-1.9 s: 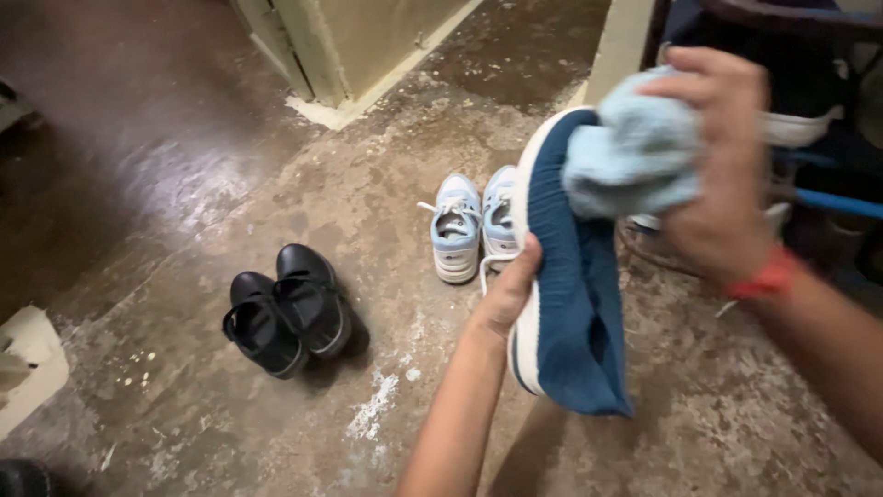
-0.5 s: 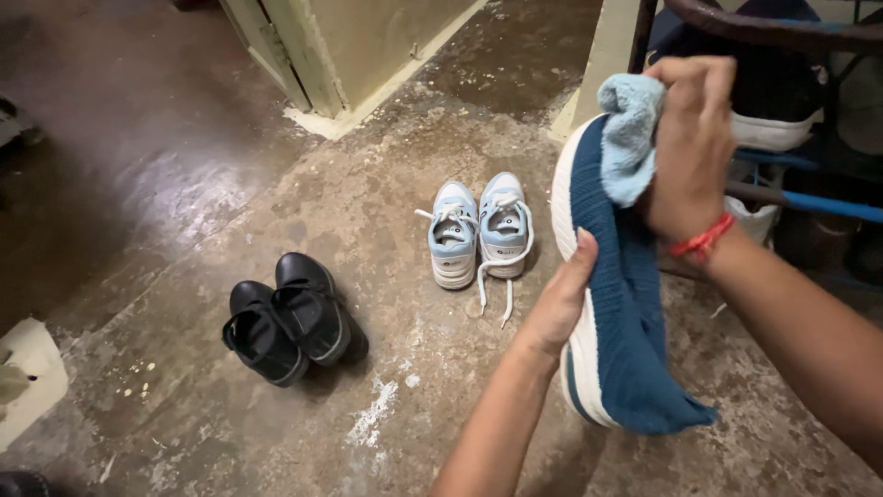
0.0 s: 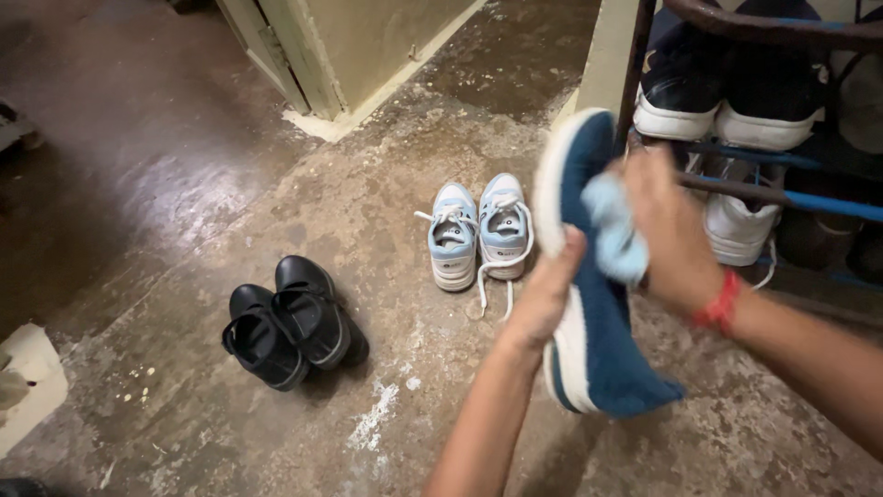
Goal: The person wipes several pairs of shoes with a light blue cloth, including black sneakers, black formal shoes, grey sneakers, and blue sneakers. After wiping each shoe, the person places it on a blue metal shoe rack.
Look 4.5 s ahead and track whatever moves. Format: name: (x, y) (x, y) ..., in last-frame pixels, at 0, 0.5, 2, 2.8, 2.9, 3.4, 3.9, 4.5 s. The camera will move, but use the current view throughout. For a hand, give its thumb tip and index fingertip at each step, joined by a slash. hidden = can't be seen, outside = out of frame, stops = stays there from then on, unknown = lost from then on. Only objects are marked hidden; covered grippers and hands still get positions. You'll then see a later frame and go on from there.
dark blue knit sneaker: (590, 276) (552, 232) (609, 296) (600, 297) (566, 265) (613, 294) (510, 258) (802, 299)
light blue cloth: (615, 228) (559, 363) (619, 128) (572, 194) (560, 270) (607, 141) (589, 299) (598, 295)
left hand: (572, 233)/(596, 228) (541, 226)/(552, 217) (558, 244)/(600, 228) (551, 236)/(593, 229) (514, 235)/(575, 234) (571, 244)/(610, 242) (458, 227)/(488, 223) (660, 281)/(716, 297)
right hand: (617, 219)/(609, 166) (575, 372)/(558, 343) (609, 134)/(634, 93) (592, 193)/(587, 162) (590, 306)/(573, 257) (609, 139)/(620, 115) (609, 316)/(589, 279) (747, 461)/(763, 348)

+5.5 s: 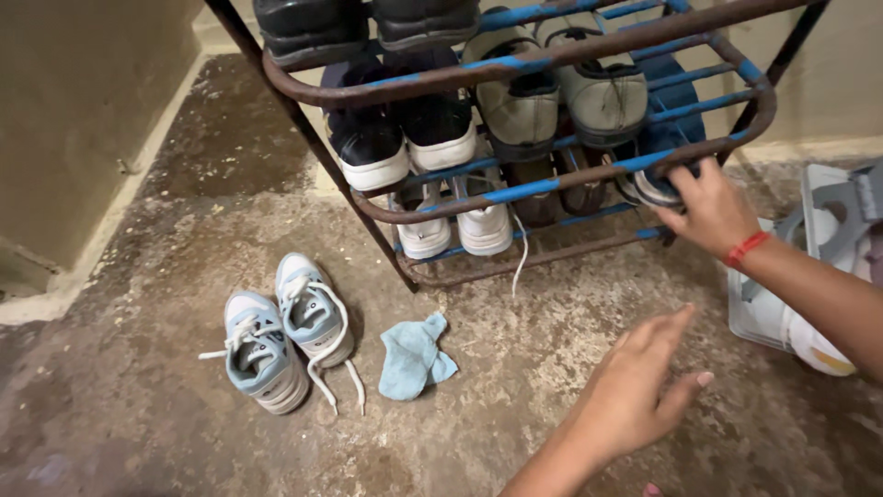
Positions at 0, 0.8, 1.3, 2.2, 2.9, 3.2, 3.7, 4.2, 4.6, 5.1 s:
dark blue knit sneaker: (668, 135) (601, 204) stops
light blue cloth: (414, 356) (414, 356) (385, 383) (353, 372) (344, 378) (324, 409) (400, 414) (365, 325) (305, 292) (335, 289)
white and light blue sneaker: (263, 352) (263, 352) (263, 352) (207, 370) (210, 392) (209, 386) (276, 387) (264, 408) (370, 402) (407, 387)
left hand: (702, 383)/(685, 304) (553, 338)/(521, 284) (330, 383)/(273, 364) (280, 402)/(226, 378) (248, 412)/(221, 398) (276, 425)/(250, 400) (230, 371)/(287, 341) (251, 408)/(285, 355) (355, 373)/(367, 329) (386, 361)/(400, 328)
right hand: (660, 212)/(666, 174) (524, 285)/(512, 243) (396, 411)/(367, 365) (367, 378)/(357, 349) (354, 392)/(323, 351) (345, 424)/(278, 356) (400, 449)/(365, 401) (376, 357)/(340, 290) (327, 315)/(313, 265) (349, 307)/(337, 265)

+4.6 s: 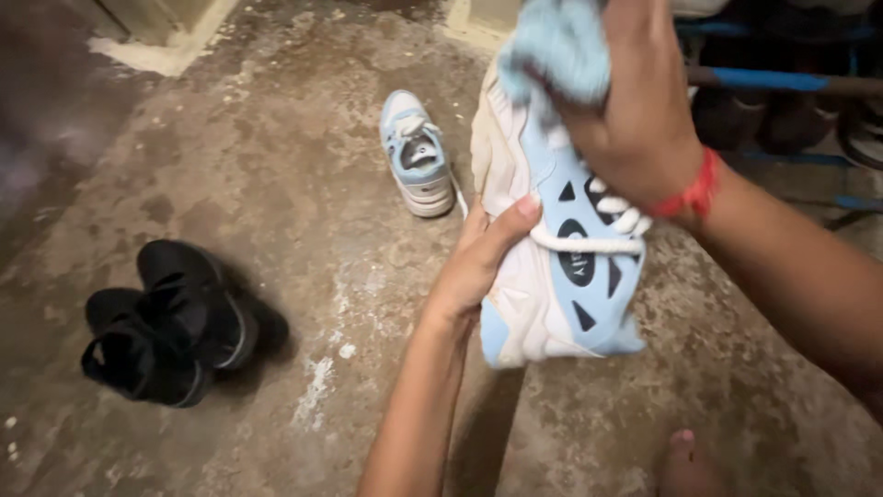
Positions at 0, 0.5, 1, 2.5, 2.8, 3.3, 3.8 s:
light blue cloth: (559, 52) (665, 35) (844, 101) hidden outside hidden hidden
white and light blue sneaker: (559, 228) (570, 243) (587, 211) (882, 276) (868, 273) (875, 271) outside
left hand: (525, 197)/(529, 161) (551, 201)/(561, 176) (579, 180)/(591, 152) outside outside outside outside
right hand: (534, 111)/(559, 30) (569, 109)/(598, 37) (627, 195)/(663, 75) outside outside outside outside

